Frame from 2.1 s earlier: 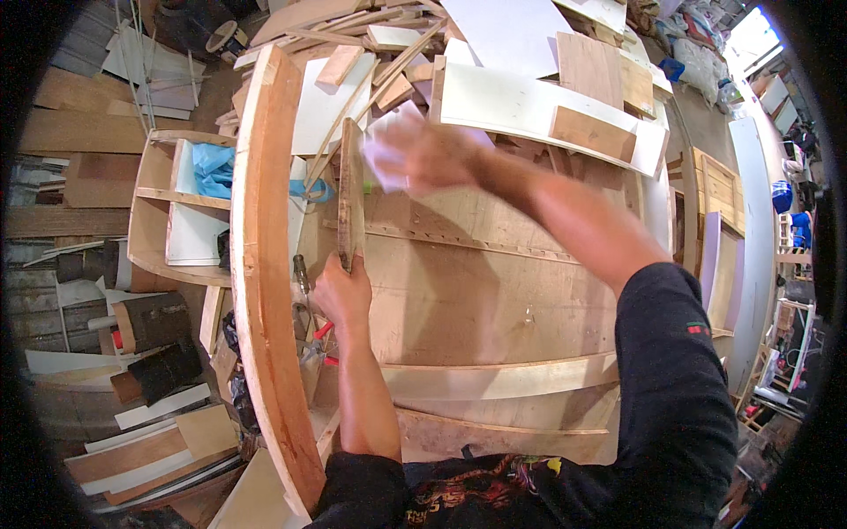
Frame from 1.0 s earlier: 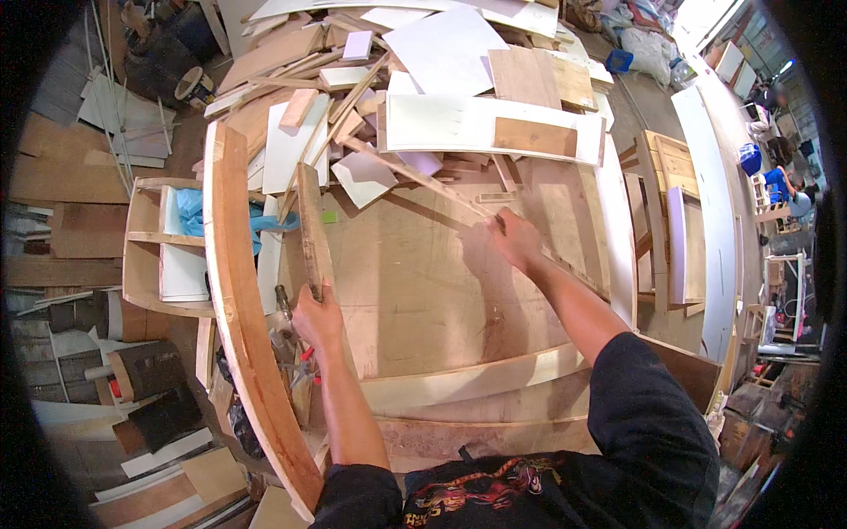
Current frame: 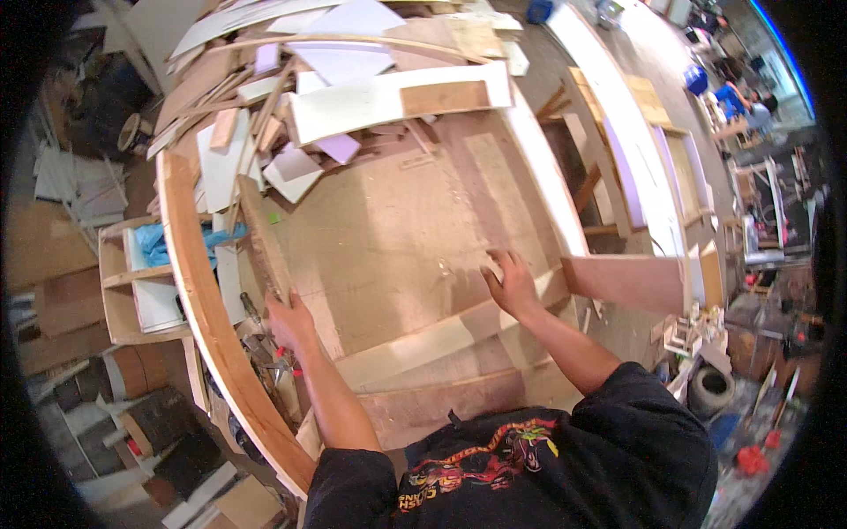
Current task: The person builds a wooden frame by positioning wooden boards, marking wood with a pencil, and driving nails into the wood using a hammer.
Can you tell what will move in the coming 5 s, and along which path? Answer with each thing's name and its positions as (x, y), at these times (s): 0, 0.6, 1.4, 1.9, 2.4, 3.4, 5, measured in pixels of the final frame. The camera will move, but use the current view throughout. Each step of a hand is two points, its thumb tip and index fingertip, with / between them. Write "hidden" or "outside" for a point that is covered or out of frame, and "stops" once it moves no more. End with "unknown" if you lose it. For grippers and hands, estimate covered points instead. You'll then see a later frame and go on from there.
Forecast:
wooden frame with white rails: (443, 339) (446, 321) (448, 350) (443, 360) (443, 358) (442, 365) (439, 359)
long stained plywood board: (437, 403) (437, 403) (437, 403) (437, 403) (437, 403) (437, 403) (492, 449)
left hand: (294, 293)/(268, 292) (339, 392)/(317, 392) (335, 395)/(316, 390) (338, 402)/(321, 400) (304, 388)/(297, 371) (346, 414)/(326, 403) (352, 459)/(326, 440)
right hand: (485, 269)/(491, 253) (573, 282)/(581, 270) (577, 328)/(583, 318) (572, 333)/(581, 323) (582, 319)/(591, 307) (578, 329)/(586, 316) (617, 395)/(630, 381)

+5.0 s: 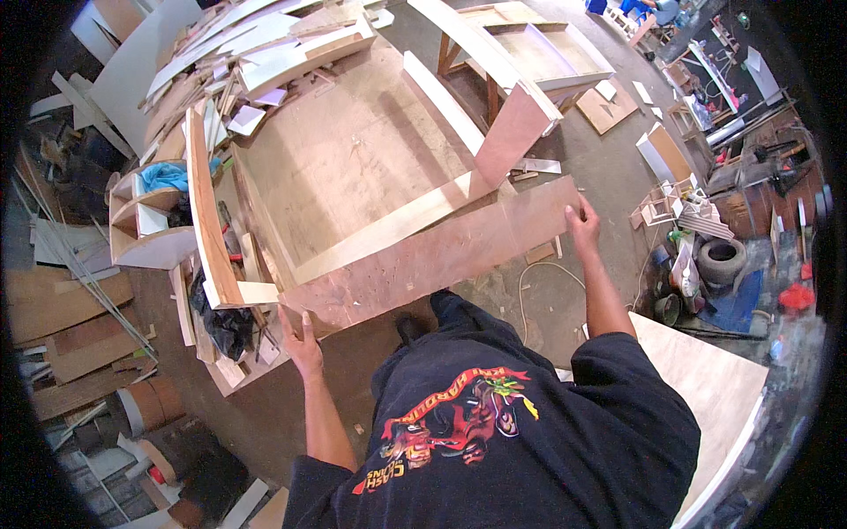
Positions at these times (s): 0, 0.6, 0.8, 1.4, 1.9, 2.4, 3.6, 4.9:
long stained plywood board: (434, 258) (365, 151) (362, 149) (368, 150) (354, 160) (354, 152) (370, 141) (371, 149)
left hand: (306, 315)/(282, 303) (181, 282)/(167, 273) (179, 274)/(171, 266) (191, 275)/(185, 266) (190, 288)/(198, 268) (193, 292)/(192, 264) (189, 293)/(189, 280) (177, 257)/(174, 255)
right hand: (568, 208)/(575, 192) (569, 93)/(567, 81) (546, 85)/(543, 75) (541, 93)/(533, 86) (552, 87)/(544, 81) (555, 94)/(549, 85) (548, 105)/(541, 88) (519, 60)/(533, 85)

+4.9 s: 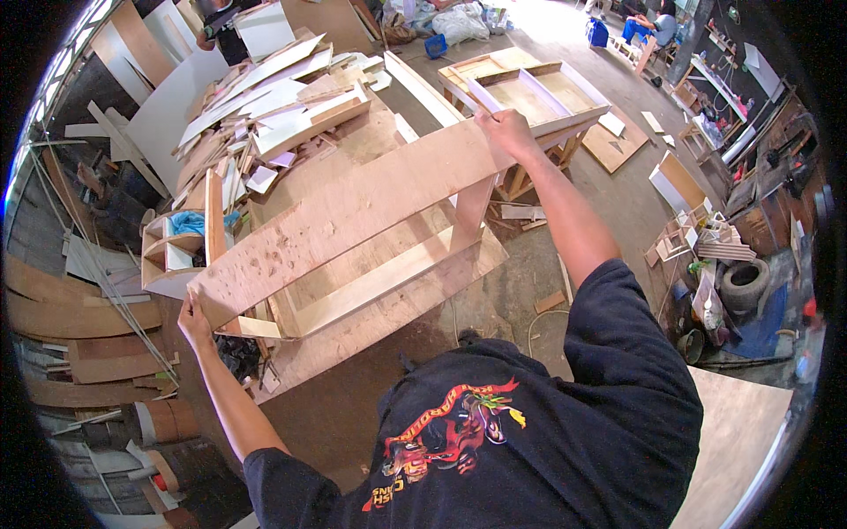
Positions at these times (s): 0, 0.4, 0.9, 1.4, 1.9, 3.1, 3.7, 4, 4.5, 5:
long stained plywood board: (352, 209) (352, 208) (352, 211) (351, 212) (339, 217) (339, 216) (350, 212) (347, 213) (330, 225) (316, 232)
left hand: (193, 290)/(191, 289) (199, 295)/(198, 289) (198, 295)/(200, 290) (195, 298)/(197, 293) (196, 319)/(199, 304) (199, 312)/(207, 297) (187, 322)/(198, 310) (190, 326)/(199, 306) (198, 335)/(203, 319) (205, 332)/(213, 322)
right hand: (476, 113)/(495, 134) (467, 121)/(478, 128) (487, 131)/(477, 122) (487, 128)/(477, 122) (510, 144)/(496, 141) (520, 140)/(508, 133) (509, 150)/(496, 137) (505, 147)/(492, 136) (515, 140)/(504, 132) (471, 156)/(469, 132)

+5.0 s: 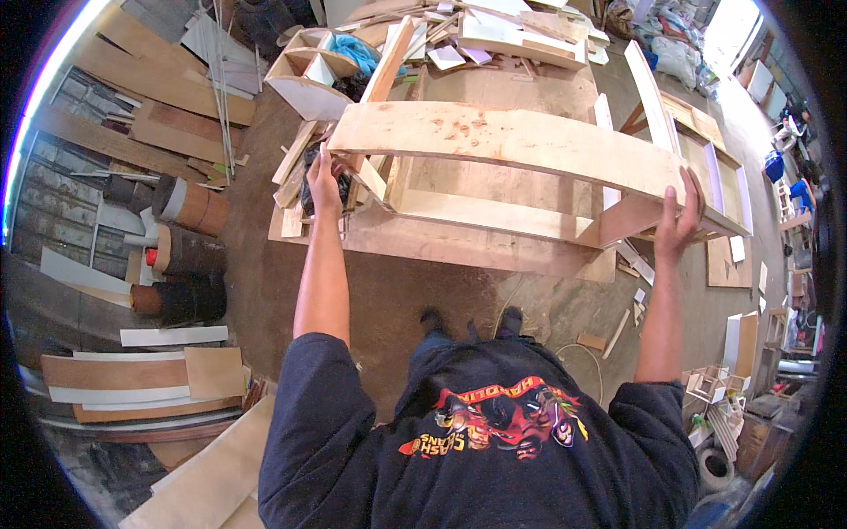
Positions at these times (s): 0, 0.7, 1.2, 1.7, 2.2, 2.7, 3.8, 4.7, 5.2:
long stained plywood board: (516, 138) (505, 136) (501, 134) (491, 139) stops
crumpled black plastic bag: (319, 192) (319, 192) (319, 192) (321, 179) (339, 197) (318, 181) (326, 195) (316, 186) (329, 134)
left hand: (321, 148)/(334, 144) (353, 141)/(360, 128) (353, 113)/(370, 105) (330, 186)/(315, 178) (335, 207)/(338, 211) (317, 184)/(325, 180) (341, 173)/(337, 173) (324, 198)/(326, 202) (330, 211)/(331, 205)
right hand: (673, 187)/(684, 169) (404, 172)/(407, 139) (388, 166)/(389, 145) (336, 220)/(329, 212) (344, 201)/(347, 195) (346, 178)/(349, 170) (354, 187)/(359, 183) (340, 214)/(346, 208) (381, 152)/(382, 149)

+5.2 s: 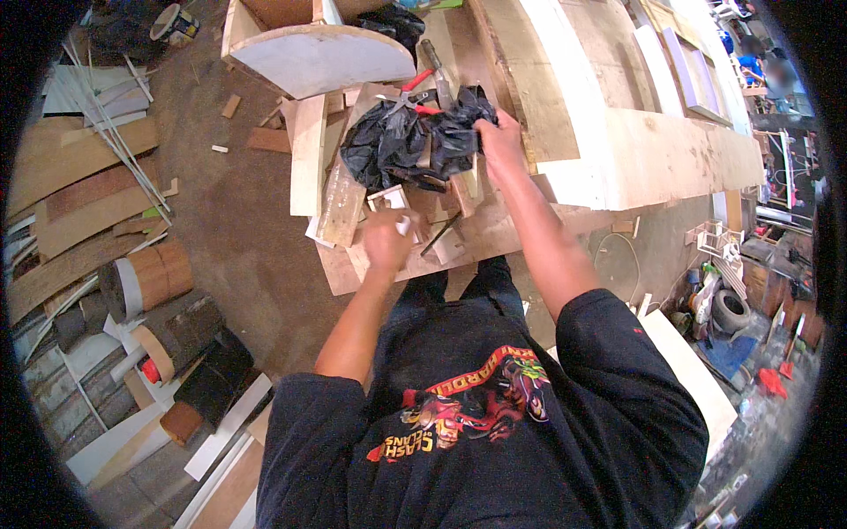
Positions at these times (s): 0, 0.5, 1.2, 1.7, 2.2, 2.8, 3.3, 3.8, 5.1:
crumpled black plastic bag: (457, 130) (524, 159) stops
dark pencil: (437, 237) (471, 233) (534, 226) (690, 151) (673, 137) (653, 136) (649, 135) (663, 118) (623, 75)
left hand: (411, 222)/(404, 212) (437, 231)/(431, 231) (534, 265)/(536, 250) (597, 122)/(554, 75) (586, 134)/(543, 76) (575, 131)/(538, 76) (579, 137)/(541, 79) (582, 142)/(545, 79) (589, 147)/(552, 83)
right hand: (474, 123)/(471, 117) (470, 178)/(492, 155) (547, 246)/(534, 243) (687, 161)/(682, 153) (648, 158)/(646, 155) (630, 164)/(628, 164) (626, 163)/(626, 163) (641, 140)/(641, 146) (599, 93)/(600, 100)

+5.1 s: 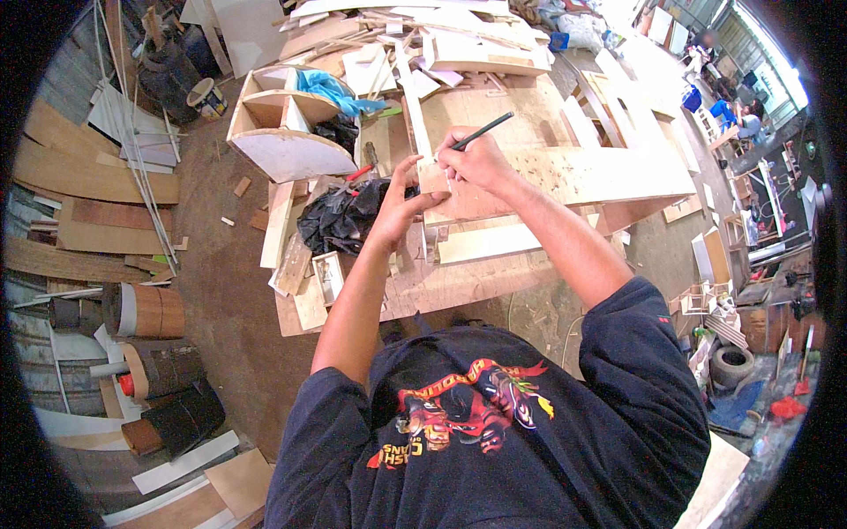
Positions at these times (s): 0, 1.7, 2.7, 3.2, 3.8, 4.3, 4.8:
dark pencil: (474, 136) (707, 199) (695, 175) (691, 178) (693, 178) (692, 178) (690, 158)
left hand: (440, 196)/(419, 157) (646, 177)/(639, 152) (658, 163)/(645, 142) unknown
right hand: (442, 153)/(444, 158) (690, 176)/(686, 170) (682, 179)/(679, 183) (678, 183)/(676, 187) (679, 183)/(676, 187) (678, 183)/(676, 188) (676, 161)/(671, 162)

